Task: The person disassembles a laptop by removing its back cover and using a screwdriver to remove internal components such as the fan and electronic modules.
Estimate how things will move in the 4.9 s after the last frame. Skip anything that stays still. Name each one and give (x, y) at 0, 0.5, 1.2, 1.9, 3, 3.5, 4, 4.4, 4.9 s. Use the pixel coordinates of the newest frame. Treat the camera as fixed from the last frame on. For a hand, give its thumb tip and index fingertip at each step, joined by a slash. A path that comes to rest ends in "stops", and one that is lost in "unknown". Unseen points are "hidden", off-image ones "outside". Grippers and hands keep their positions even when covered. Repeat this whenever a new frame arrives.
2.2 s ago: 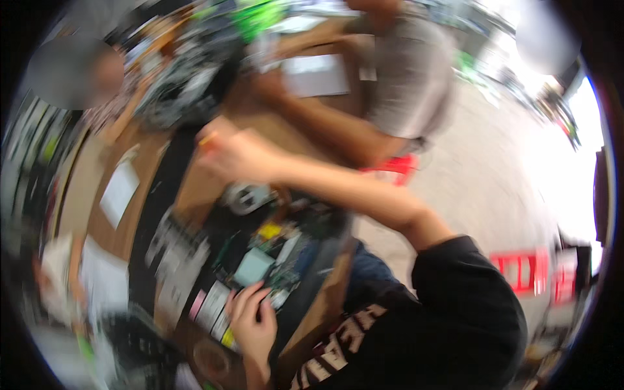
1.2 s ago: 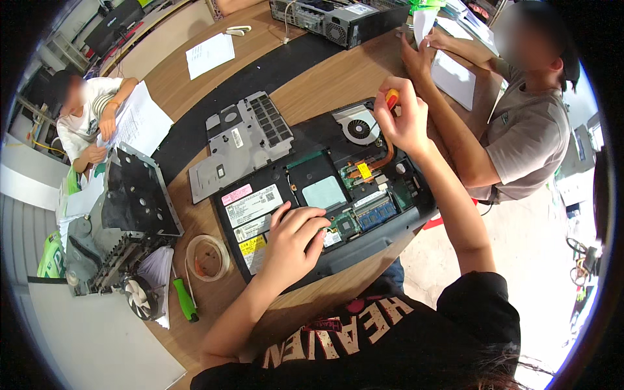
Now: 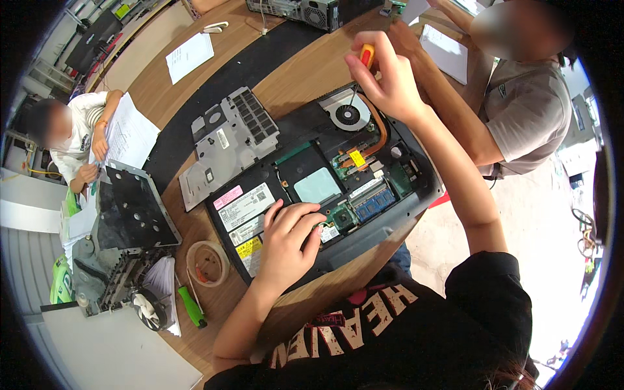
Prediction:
yellow and red screwdriver: (363, 66) (371, 86) (359, 43) (359, 62) (384, 66) (382, 68) (380, 63) (378, 67) (385, 67)
right hand: (347, 64)/(355, 47) (357, 78)/(363, 63) (357, 9)/outside (344, 56)/(353, 46) (359, 61)/(372, 55) (372, 48)/(384, 47) (366, 51)/(378, 50) (361, 57)/(372, 54) (366, 62)/(375, 59)

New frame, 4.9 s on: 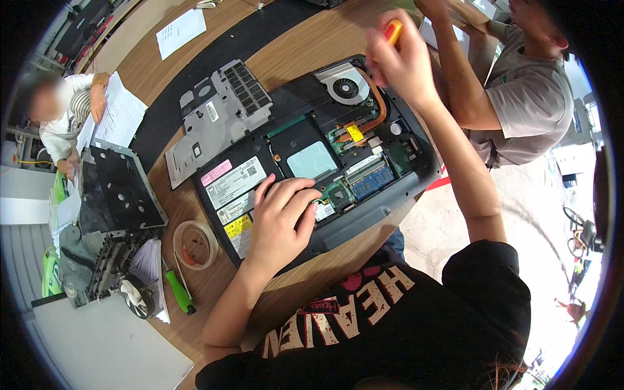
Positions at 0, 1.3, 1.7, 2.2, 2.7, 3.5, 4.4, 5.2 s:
yellow and red screwdriver: (388, 39) hidden (385, 44) (396, 54) (391, 52) (388, 50) (352, 39) (358, 18)
right hand: (368, 32)/(378, 31) (331, 58)/(346, 43) (370, 46)/(383, 37) (383, 53)/(397, 46) (376, 51)/(391, 43) (373, 48)/(385, 39) (330, 43)/(356, 31) (327, 7)/(354, 5)

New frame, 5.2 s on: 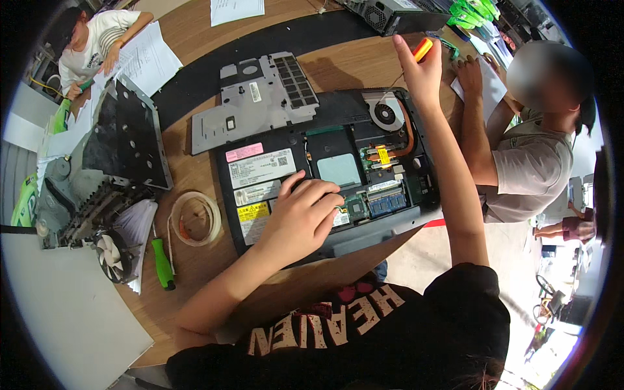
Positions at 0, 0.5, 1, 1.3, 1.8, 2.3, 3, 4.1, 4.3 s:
yellow and red screwdriver: (415, 58) (421, 73) (415, 80) (415, 79) (409, 78) (405, 89) (438, 64) (438, 101) (439, 103)
right hand: (394, 40)/(415, 46) (429, 50)/(422, 52) (415, 59)/(419, 61) (402, 68)/(410, 69) (408, 56)/(417, 61) (385, 78)/(401, 76) (462, 42)/(456, 47) (453, 88)/(452, 89) (447, 92)/(447, 92)

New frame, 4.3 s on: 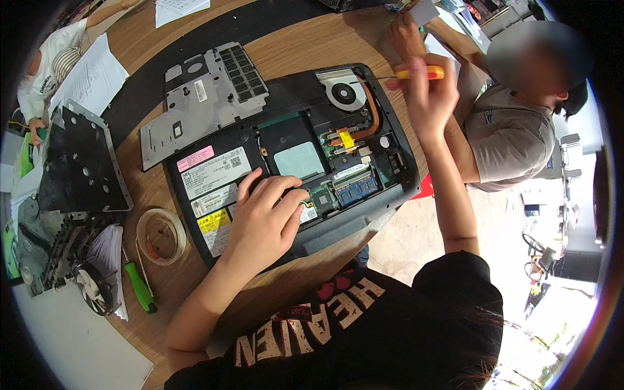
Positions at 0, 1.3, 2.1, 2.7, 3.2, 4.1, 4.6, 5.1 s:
yellow and red screwdriver: (405, 74) (417, 74) (414, 78) (400, 87) (408, 115) (415, 117) (423, 94) (518, 191)
right hand: (413, 62)/(413, 62) (433, 60)/(427, 61) (426, 59)/(421, 61) (411, 69)/(409, 75) (422, 92)/(418, 101) (406, 103)/(412, 103) (409, 83)/(418, 68) (530, 195)/(525, 187)

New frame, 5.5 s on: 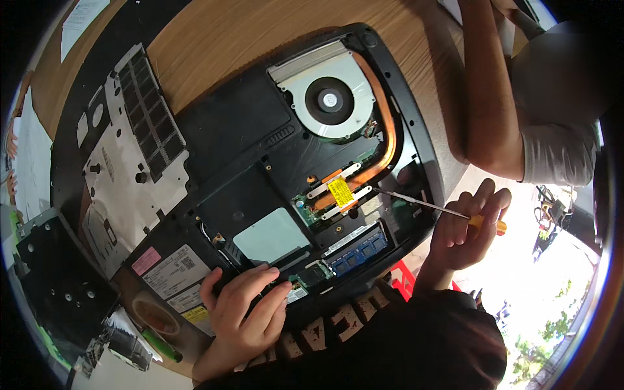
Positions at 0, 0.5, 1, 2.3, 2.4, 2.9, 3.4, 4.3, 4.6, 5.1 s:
yellow and red screwdriver: (471, 219) (471, 217) (471, 217) (468, 215) (468, 215) (467, 218) (469, 223) (471, 230) (472, 231) (488, 199)
left hand: (277, 296)/(284, 286) (282, 302)/(289, 292) (282, 302)/(289, 290) (282, 297)/(287, 285) (282, 298)/(287, 286) (282, 300)/(287, 289) (283, 302)/(289, 292) (285, 308)/(292, 297) (286, 309)/(293, 299) (279, 301)/(285, 294)
right hand: (501, 211)/(488, 214) (498, 204)/(488, 208) (497, 206)/(489, 211) (495, 207)/(486, 209) (495, 207)/(486, 208) (495, 211)/(486, 212) (496, 217)/(487, 218) (498, 224)/(491, 223) (499, 227)/(492, 224) (492, 206)/(499, 196)

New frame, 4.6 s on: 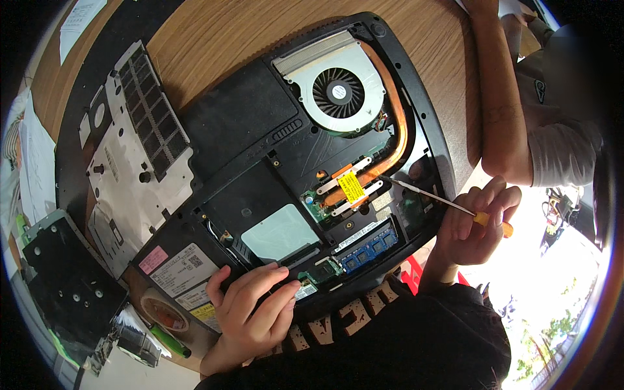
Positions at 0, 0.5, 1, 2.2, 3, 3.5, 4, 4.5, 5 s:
yellow and red screwdriver: (476, 216) (491, 183) (464, 71) (486, 132) (544, 305) (507, 200) (436, 205) (436, 229) (232, 335)
left hand: (288, 296)/(294, 285) (280, 287)/(286, 280) (265, 230)/(267, 224) (285, 225)/(289, 217) (295, 280)/(284, 287) (296, 267)/(291, 273) (276, 258)/(279, 261) (288, 271)/(292, 272) (190, 335)/(225, 309)
right hand: (504, 212)/(496, 209) (495, 190)/(503, 180) (443, 51)/(451, 65) (413, 40)/(397, 10) (567, 229)/(553, 208) (517, 208)/(523, 213) (421, 182)/(432, 178) (415, 229)/(427, 210) (332, 361)/(322, 366)

